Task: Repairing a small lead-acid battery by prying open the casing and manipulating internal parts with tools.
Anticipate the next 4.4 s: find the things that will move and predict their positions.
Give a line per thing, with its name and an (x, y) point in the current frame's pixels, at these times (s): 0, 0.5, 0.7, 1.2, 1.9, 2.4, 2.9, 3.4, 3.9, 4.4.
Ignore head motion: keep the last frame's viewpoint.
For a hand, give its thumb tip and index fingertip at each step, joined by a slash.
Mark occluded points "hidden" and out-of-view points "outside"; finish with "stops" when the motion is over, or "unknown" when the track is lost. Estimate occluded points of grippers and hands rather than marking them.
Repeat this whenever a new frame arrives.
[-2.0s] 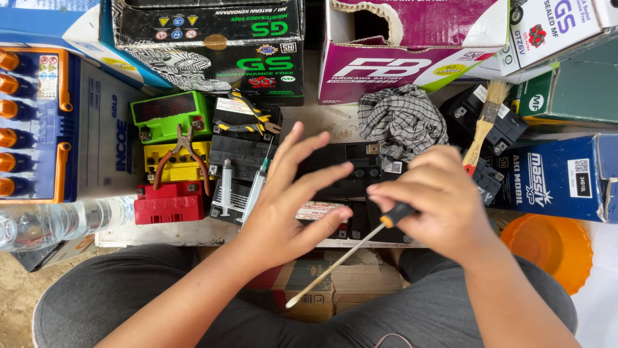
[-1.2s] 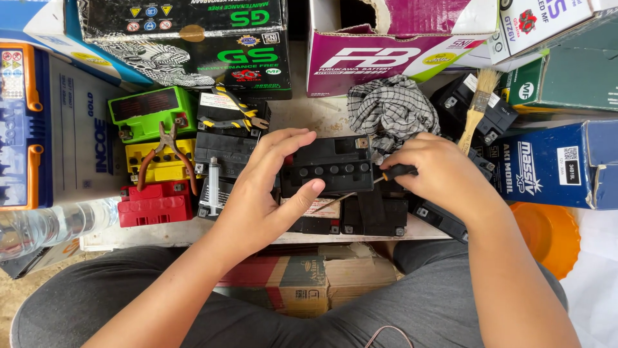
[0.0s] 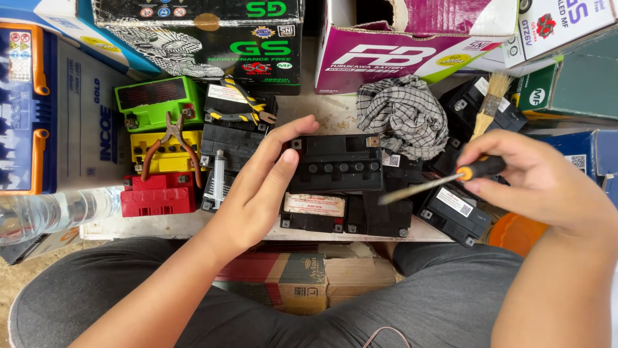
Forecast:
screwdriver with black and orange handle: (461, 175) (444, 159) (447, 152) (436, 175) (441, 178) (434, 194) (436, 189) (436, 181) (420, 227) (432, 206)
left hand: (292, 155)/(312, 123) (291, 171)/(307, 121) (293, 171)/(305, 120) (288, 159)/(300, 118) (308, 168)/(302, 121) stops
right hand: (469, 186)/(459, 163) (473, 170)/(491, 148) (482, 161)/(495, 144) (468, 187)/(480, 173) (478, 189)/(523, 168) (471, 213)/(518, 186) (518, 210)/(492, 186) (474, 187)/(468, 180) (459, 247)/(451, 230) (469, 225)/(447, 203)

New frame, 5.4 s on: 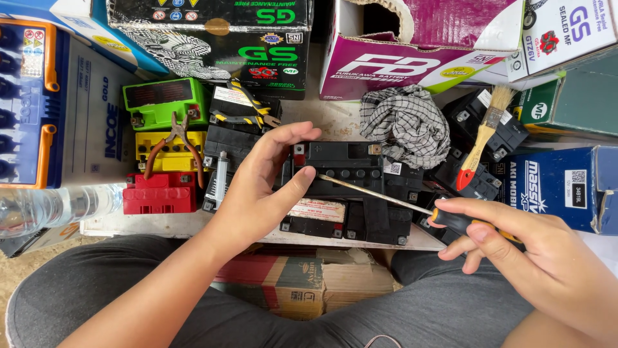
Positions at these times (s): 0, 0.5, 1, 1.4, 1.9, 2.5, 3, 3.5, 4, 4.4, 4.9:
screwdriver with black and orange handle: (434, 215) (430, 227) (430, 220) (426, 217) (410, 199) (448, 178) (398, 208) (416, 190) (414, 170) (405, 173) (440, 170)
small black battery cell cap: (316, 173) (316, 173) (316, 173) (316, 173) (308, 157) (312, 156) hidden hidden hidden hidden hidden
left hand: (310, 170)/(310, 129) (307, 167)/(312, 133) (311, 169)/(311, 131) (311, 168)/(313, 132) (306, 163)/(316, 147) (318, 166)/(316, 152) (378, 217)/(379, 208) (382, 216)/(384, 203) (363, 199)/(365, 175) (362, 202)/(365, 174) (356, 209)/(354, 161)
right hand: (475, 232)/(441, 206) (451, 254)/(438, 219) (451, 241)/(426, 213) (447, 229)/(417, 216) (429, 209)/(404, 198) (440, 207)/(433, 183) (375, 227)/(384, 215) (398, 207)/(399, 202) (413, 185)/(419, 184) (403, 186)/(413, 187) (442, 186)/(441, 169)

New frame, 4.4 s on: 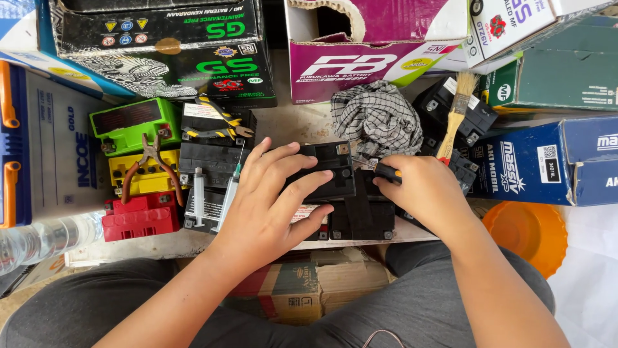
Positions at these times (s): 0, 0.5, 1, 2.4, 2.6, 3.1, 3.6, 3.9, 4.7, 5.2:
screwdriver with black and orange handle: (379, 168) (408, 162) (424, 176) (412, 213) (416, 214) (410, 226) (412, 228) (411, 232) (405, 235) (397, 218)
left hand: (331, 203)/(327, 175) (324, 211)/(313, 164) (297, 208)/(276, 162) (302, 203)/(291, 176) stops
right hand: (378, 181)/(388, 180) (410, 177)/(410, 161) (440, 195)/(449, 166) (436, 227)/(494, 220) (433, 234)/(470, 220) (423, 262)/(421, 235) (429, 256)/(418, 233) (430, 252)/(418, 239) (416, 258)/(393, 224) (407, 237)/(390, 212)

